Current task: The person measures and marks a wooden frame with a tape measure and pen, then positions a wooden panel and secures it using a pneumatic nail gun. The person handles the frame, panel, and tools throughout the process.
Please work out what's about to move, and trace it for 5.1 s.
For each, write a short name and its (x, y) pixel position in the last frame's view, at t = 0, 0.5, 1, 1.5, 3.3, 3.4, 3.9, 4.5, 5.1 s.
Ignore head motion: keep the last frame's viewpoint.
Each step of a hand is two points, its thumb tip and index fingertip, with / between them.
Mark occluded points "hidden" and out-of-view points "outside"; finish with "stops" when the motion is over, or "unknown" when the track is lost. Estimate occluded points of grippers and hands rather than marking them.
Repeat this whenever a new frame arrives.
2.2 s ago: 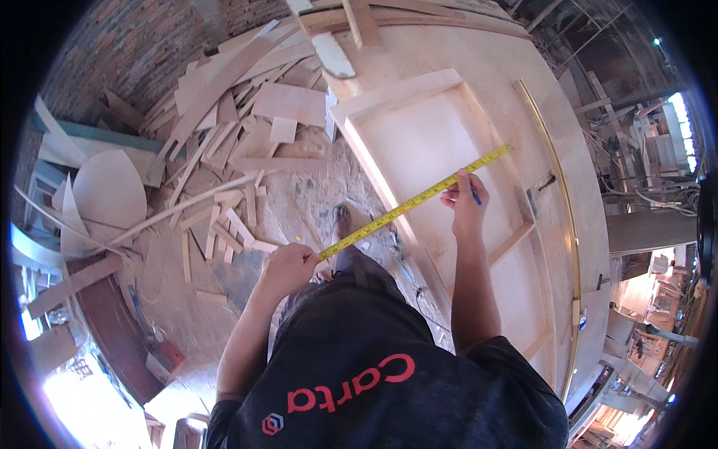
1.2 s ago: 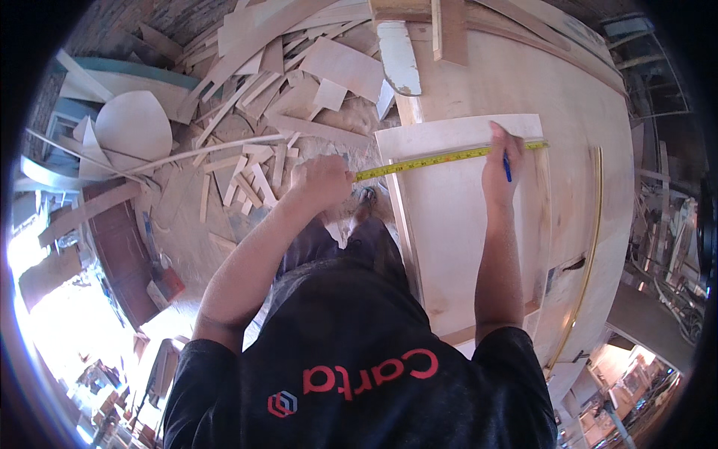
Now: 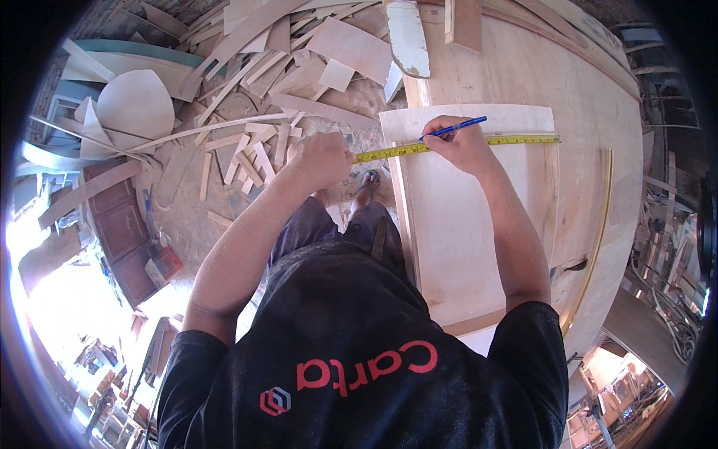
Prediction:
yellow tape measure: (409, 149) (411, 149) (423, 200) (454, 214) hidden hidden hidden hidden hidden
blue pen: (454, 127) (458, 131) (504, 235) (458, 245) hidden hidden hidden hidden hidden
white-handled hand saw: hidden hidden hidden hidden (211, 417) (211, 417) (211, 417) (219, 403) (207, 418)
left hand: (349, 157)/(338, 160) (348, 157)/(336, 162) (381, 190)/(365, 169) (472, 167)/(456, 158) (280, 332)/(288, 332) (280, 334)/(287, 332) (252, 341)/(257, 336) (240, 354)/(240, 350) (225, 331)/(220, 326)
right hand: (427, 140)/(427, 138) (427, 138)/(427, 136) (482, 219)/(489, 223) (427, 225)/(449, 194) (192, 253)/(193, 241) (187, 247)/(187, 236) (165, 370)/(166, 367) (211, 412)/(212, 409) (210, 423)/(209, 423)

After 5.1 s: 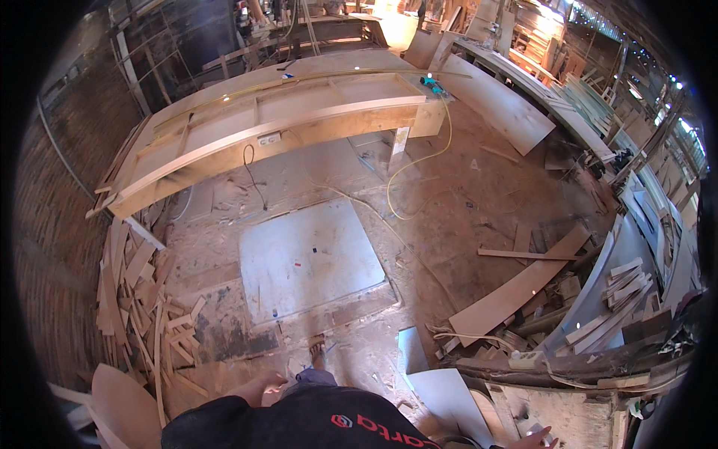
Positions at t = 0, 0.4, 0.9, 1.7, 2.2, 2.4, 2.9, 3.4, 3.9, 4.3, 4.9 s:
long wooden frame with plywood panel: (252, 116) (252, 116) (252, 116) (252, 116) (252, 116) (252, 116) (252, 116) (318, 124) (324, 122) (321, 117) (319, 123)
white-handled hand saw: (533, 433) (503, 378) (460, 306) (504, 216) (517, 181) (509, 123) (448, 99) (429, 99) (428, 97) (431, 99) (433, 73)
left hand: (289, 380)/(285, 387) (304, 302)/(300, 304) (315, 295)/(310, 300) (367, 201)/(360, 207) (412, 203)/(407, 209) (420, 189)/(416, 195) (409, 131)/(406, 138) (408, 113)/(404, 124) (408, 111)/(409, 118) (406, 111)/(409, 117) (409, 112)/(405, 122)
right hand: (548, 425)/(551, 425) (485, 368)/(485, 368) (465, 288)/(464, 290) (478, 249)/(477, 254) (519, 175)/(520, 177) (511, 122)/(510, 122) (462, 98)/(457, 97) (438, 98)/(431, 99) (437, 98)/(431, 98) (441, 99)/(434, 100) (444, 74)/(438, 72)

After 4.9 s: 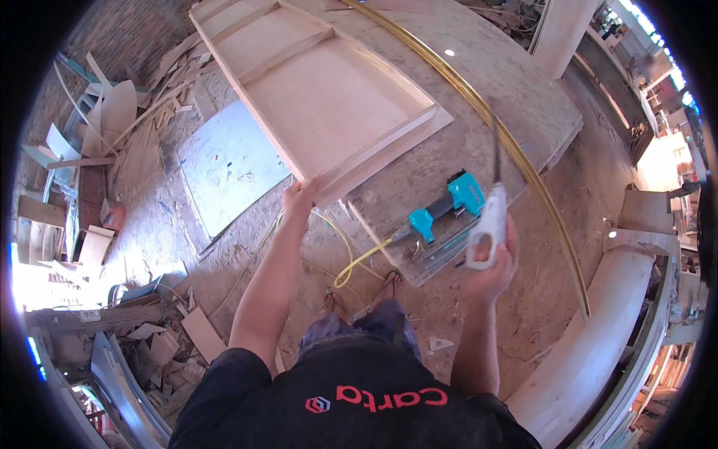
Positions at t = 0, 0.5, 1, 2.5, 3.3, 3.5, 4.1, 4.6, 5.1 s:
long wooden frame with plywood panel: (303, 73) (303, 70) (305, 87) (280, 59) (294, 78) stops
white-handled hand saw: (495, 202) (498, 141) (507, 157) stops
left hand: (318, 177)/(315, 181) (307, 187)/(305, 188) (331, 196)/(321, 194) (235, 321)/(230, 321) (197, 239)/(199, 242) (192, 225)/(193, 230) (186, 192)/(188, 197) (178, 163)/(179, 168) (182, 117)/(183, 124)
right hand: (502, 238)/(504, 216) (490, 164)/(499, 146) (379, 93)/(396, 74) (388, 106)/(404, 93) (329, 126)/(346, 127) (333, 124)/(347, 133) (336, 132)/(345, 144) (362, 147)/(369, 160) (294, 28)/(300, 28)

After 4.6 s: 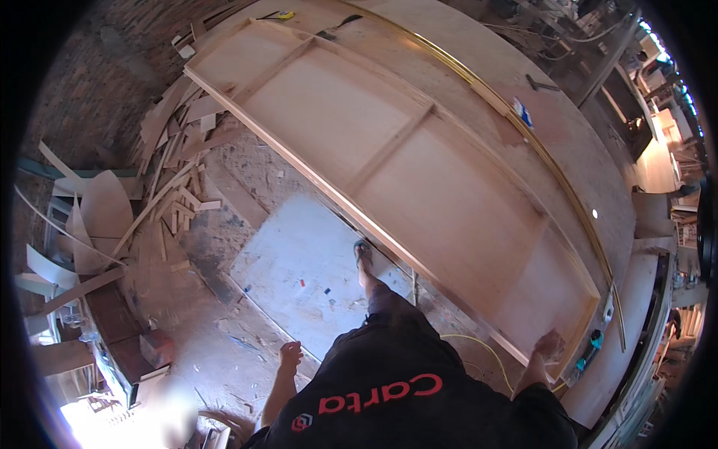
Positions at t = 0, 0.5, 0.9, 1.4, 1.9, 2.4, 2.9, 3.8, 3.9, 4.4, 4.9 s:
left hand: (299, 341)/(299, 344) (269, 278)/(270, 283) (227, 230)/(228, 237) (221, 212)/(222, 220) (224, 198)/(225, 204) (206, 173)/(206, 178) (214, 161)/(214, 168) (230, 166)/(228, 165) (236, 176)/(237, 173) (315, 259)/(326, 254) (423, 320)/(431, 316)
right hand: (552, 329)/(554, 334) (493, 192)/(496, 188) (429, 223)/(434, 228) (431, 232)/(434, 241) (441, 247)/(450, 262) (340, 276)/(347, 288) (312, 250)/(320, 263) (253, 309)/(254, 314) (255, 325)/(254, 328) (313, 367)/(306, 364) (311, 384)/(307, 374)

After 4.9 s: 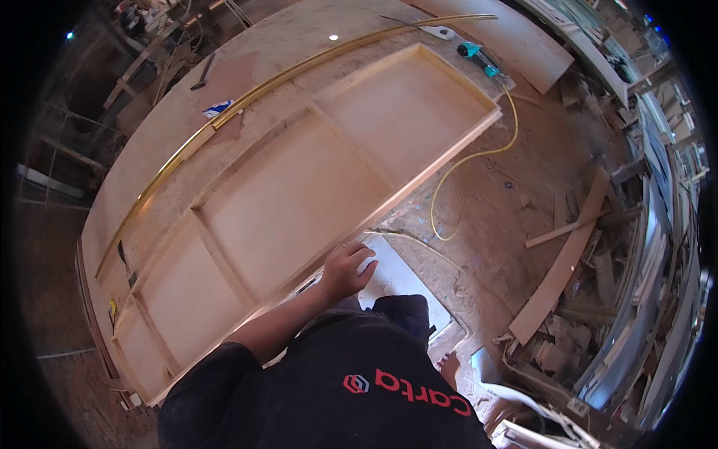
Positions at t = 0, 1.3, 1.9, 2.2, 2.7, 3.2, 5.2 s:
long wooden frame with plywood panel: (286, 202) (315, 202) (335, 187) (335, 187) (339, 178) (342, 142) (311, 77)
teal pneumatic nail gun: (479, 59) (479, 59) (479, 59) (479, 59) (474, 59) (525, 50) (477, 27)
left hand: (378, 265)/(376, 257) (347, 254)/(341, 228) (418, 203)/(390, 174) (469, 164)/(457, 139) (458, 156)/(458, 138) (463, 103)/(466, 71) (418, 2)/outside
right hand: (460, 355)/(450, 356) (487, 269)/(485, 279) (516, 173)/(519, 180) (503, 75)/(503, 74) (475, 77)/(477, 69) (522, 63)/(521, 54) (474, 39)/(475, 30)

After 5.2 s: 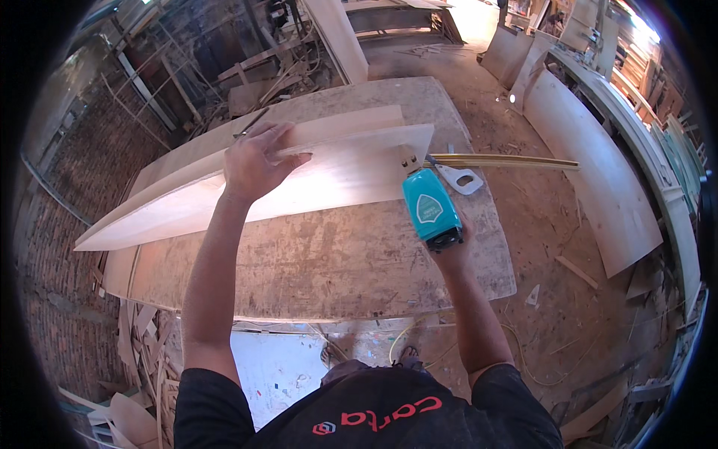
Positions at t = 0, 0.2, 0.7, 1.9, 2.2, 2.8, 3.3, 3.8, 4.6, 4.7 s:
long wooden frame with plywood panel: (280, 180) (281, 178) (283, 180) (285, 168) (286, 168) (287, 173) (286, 171) stops
teal pneumatic nail gun: (430, 204) (430, 207) (428, 201) (423, 196) (422, 195) (425, 198) (419, 198) (419, 198) (414, 204) (414, 205)
left hand: (310, 158)/(289, 126) (308, 153)/(290, 120) (311, 150)/(290, 116) (306, 133)/(290, 103) (306, 130)/(291, 101) (307, 130)/(290, 102) (308, 126)/(291, 99) (310, 122)/(294, 99) (308, 115)/(291, 91) (310, 114)/(293, 90)

